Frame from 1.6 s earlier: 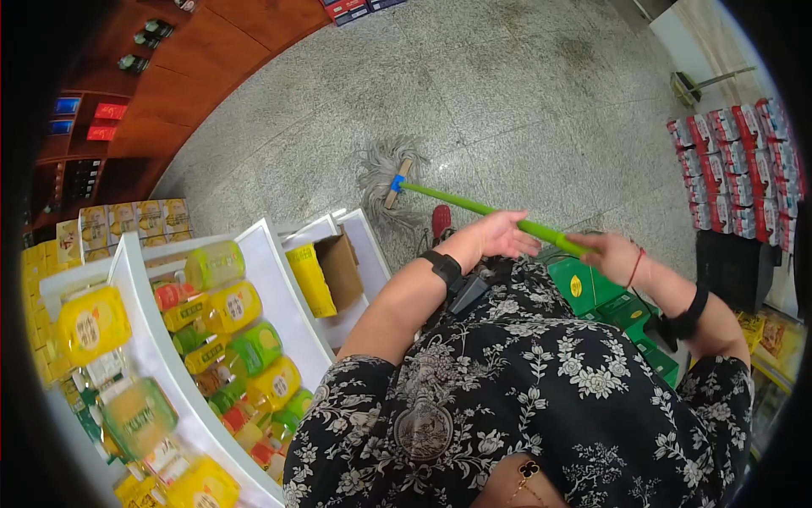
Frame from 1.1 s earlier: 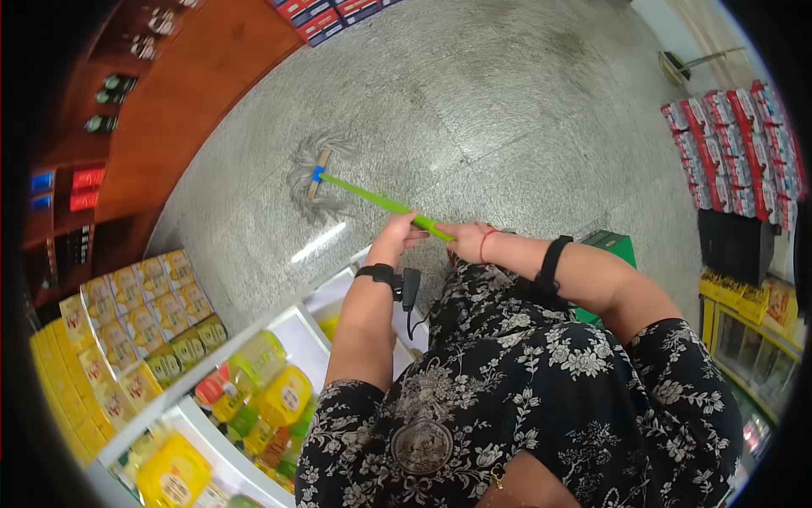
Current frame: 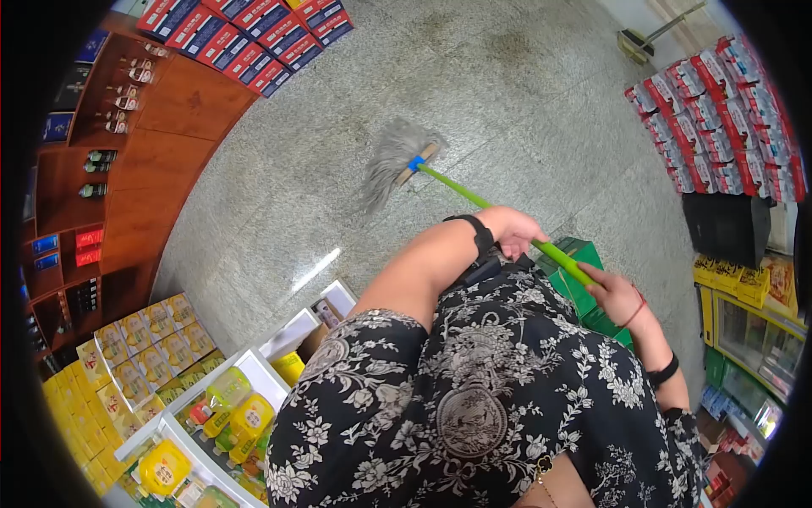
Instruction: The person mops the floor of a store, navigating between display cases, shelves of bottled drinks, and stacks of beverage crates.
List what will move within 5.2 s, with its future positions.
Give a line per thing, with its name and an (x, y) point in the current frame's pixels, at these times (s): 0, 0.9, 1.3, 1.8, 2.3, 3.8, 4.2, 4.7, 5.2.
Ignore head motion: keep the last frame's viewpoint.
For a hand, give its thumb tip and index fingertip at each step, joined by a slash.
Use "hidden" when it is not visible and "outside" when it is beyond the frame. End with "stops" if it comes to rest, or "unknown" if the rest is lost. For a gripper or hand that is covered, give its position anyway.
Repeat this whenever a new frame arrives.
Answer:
string mop with green handle: (472, 197) (467, 41) (547, 48) (632, 70) (636, 42) (699, 103) (691, 88) (688, 73) (717, 145)
left hand: (544, 237)/(528, 250) (503, 66)/(509, 77) (587, 87)/(586, 102) (660, 119)/(646, 130) (662, 79)/(656, 91) (722, 147)/(710, 148) (713, 124)/(703, 127) (700, 104)/(693, 102) (732, 180)/(724, 180)
right hand: (590, 287)/(581, 263) (543, 69)/(534, 63) (628, 102)/(620, 94) (696, 137)/(690, 132) (689, 97)/(684, 92) (742, 174)/(737, 163) (736, 149)/(731, 140) (728, 125)/(723, 116) (754, 207)/(750, 197)

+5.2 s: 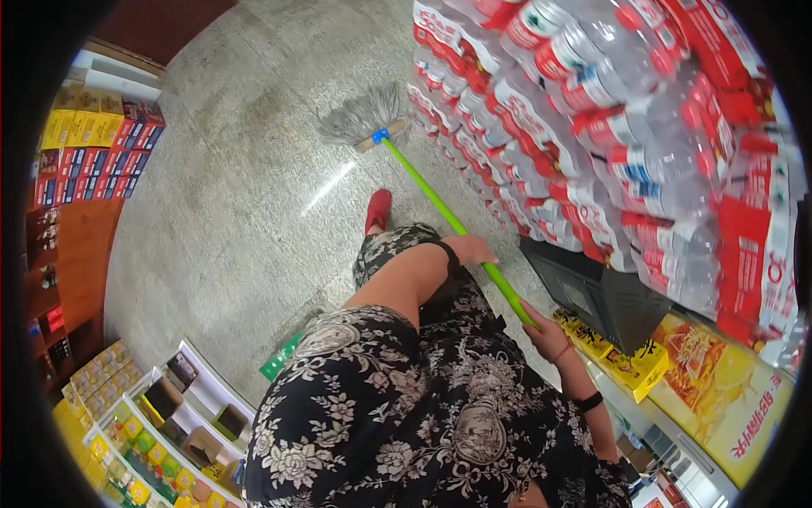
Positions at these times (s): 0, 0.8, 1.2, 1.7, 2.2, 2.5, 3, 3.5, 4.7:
string mop with green handle: (435, 201) (404, 199) (425, 230) (517, 342) (506, 312) (490, 279) (548, 352) (564, 393) (503, 416)
left hand: (495, 260)/(480, 257) (445, 227)/(428, 217) (467, 270)/(461, 265) (553, 376)/(538, 375) (534, 337)/(526, 334) (512, 297)/(504, 292) (563, 377)/(558, 371) (590, 414)/(579, 413) (543, 409)/(533, 406)
right hand: (525, 330)/(524, 304) (481, 310)/(479, 282) (502, 347)/(501, 323) (571, 435)/(573, 418) (566, 400)/(566, 383) (547, 362)/(545, 343) (588, 435)/(590, 421) (609, 458)/(612, 448) (581, 450)/(575, 440)

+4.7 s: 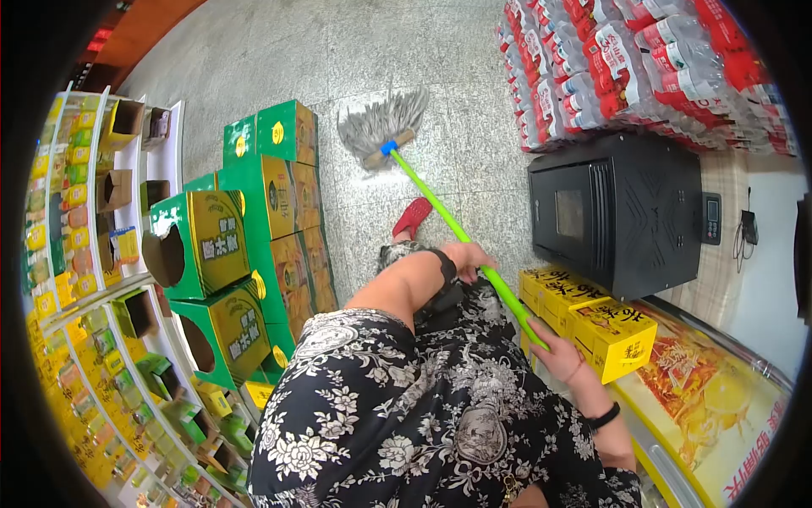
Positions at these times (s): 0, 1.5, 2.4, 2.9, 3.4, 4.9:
string mop with green handle: (443, 212) (360, 198) (353, 254) (383, 292) (456, 405) (487, 435)
left hand: (495, 263)/(480, 265) (413, 243)/(400, 246) (393, 282)/(388, 287) (419, 323)/(409, 330) (471, 440)/(460, 436) (494, 468)/(479, 462)
right hand: (534, 347)/(532, 318) (427, 327)/(426, 298) (406, 376)/(407, 354) (425, 409)/(429, 388) (470, 502)/(477, 489) outside/(494, 501)

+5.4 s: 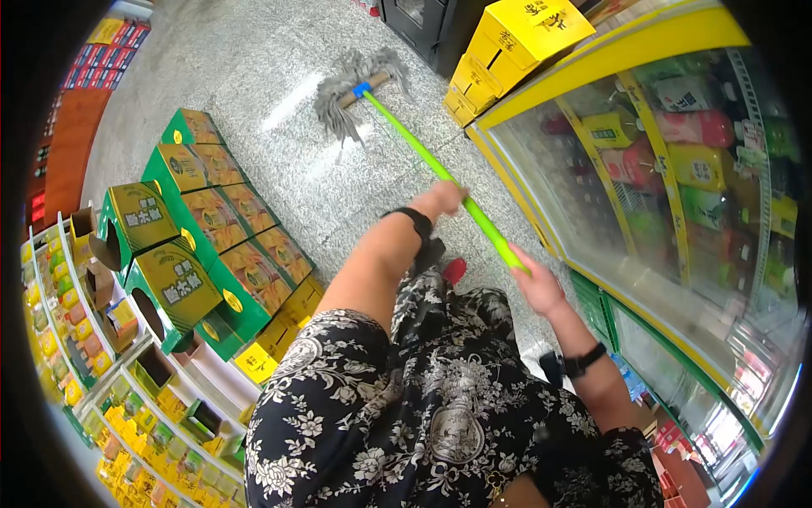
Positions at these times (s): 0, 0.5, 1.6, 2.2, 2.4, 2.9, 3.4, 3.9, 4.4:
string mop with green handle: (420, 149) (439, 128) (507, 276) (518, 278) (549, 326) (571, 367) (462, 318) (457, 355) (483, 400)
left hand: (467, 191)/(457, 202) (477, 165)/(473, 183) (540, 311)/(531, 320) (545, 307)/(532, 314) (570, 355)/(558, 362) (589, 394)/(579, 402) (499, 328)/(491, 329) (502, 363)/(495, 362) (524, 406)/(523, 408)
right hand: (514, 272)/(514, 248) (521, 246)/(520, 224) (565, 381)/(566, 362) (569, 378)/(570, 360) (586, 417)/(587, 403) (602, 455)/(607, 440) (534, 392)/(532, 376) (532, 424)/(529, 410) (568, 459)/(564, 448)

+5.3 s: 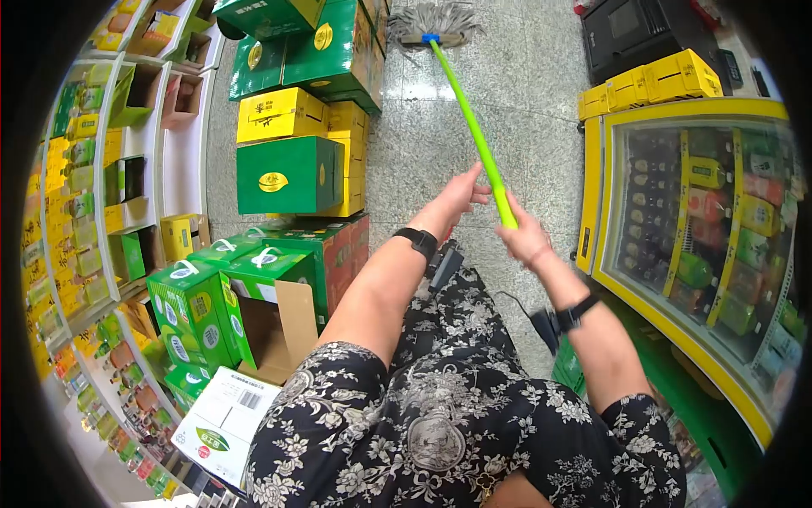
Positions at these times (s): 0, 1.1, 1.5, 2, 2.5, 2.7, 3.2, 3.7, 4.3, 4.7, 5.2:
string mop with green handle: (463, 104) (518, 334) (492, 248) (466, 270) (470, 405) (469, 403) (468, 314) (492, 399) (524, 407) (564, 342) (552, 377)
left hand: (481, 166)/(489, 179) (539, 379)/(530, 381) (513, 295)/(504, 291) (489, 309)/(479, 303) (496, 420)/(489, 420) (491, 419)/(487, 419) (478, 324)/(473, 325) (497, 424)/(490, 426) (524, 430)/(516, 430) (556, 350)/(548, 347) (542, 398)/(533, 402)
right hand: (499, 230)/(510, 192) (546, 456)/(543, 438) (518, 381)/(528, 357) (491, 384)/(500, 357) (512, 485)/(516, 468) (506, 487)/(511, 471) (489, 408)/(496, 388) (498, 482)/(505, 469) (515, 479)/(522, 466) (556, 405)/(563, 388) (540, 452)/(545, 440)

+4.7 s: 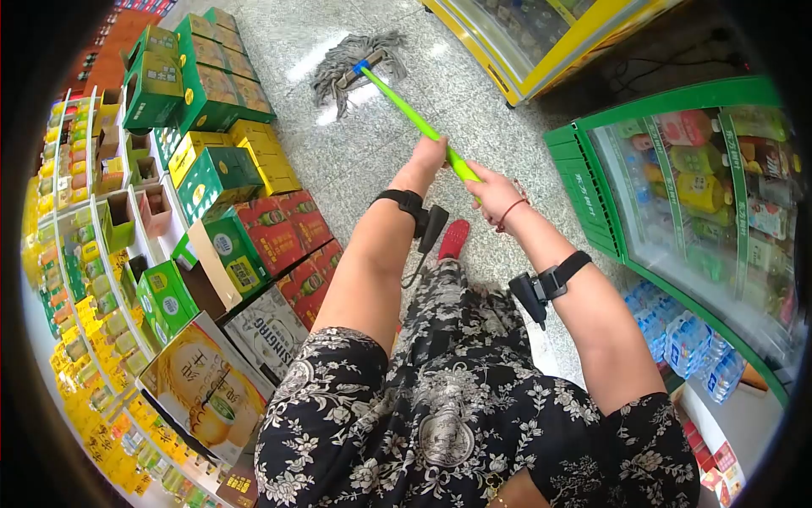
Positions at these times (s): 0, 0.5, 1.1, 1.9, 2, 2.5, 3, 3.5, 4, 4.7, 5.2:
string mop with green handle: (409, 110) (489, 185) (591, 334) (605, 297) (611, 319) (612, 397) (621, 389) (611, 371) (621, 418) (650, 392) (618, 433)
left hand: (446, 141)/(443, 149) (530, 237)/(524, 252) (598, 383)/(587, 388) (600, 314)/(593, 323) (607, 338)/(598, 345) (606, 432)/(590, 432) (619, 407)/(612, 411) (607, 367)/(600, 373) (620, 437)/(612, 439) (639, 402)/(636, 402) (621, 448)/(616, 449)
right hand: (469, 188)/(469, 164) (565, 311)/(563, 289) (604, 444)/(609, 427) (614, 390)/(618, 372) (616, 408)/(619, 391) (600, 479)/(606, 468) (616, 471)/(623, 455) (617, 439)/(621, 423) (613, 481)/(620, 469) (633, 452)/(638, 440) (619, 486)/(623, 475)

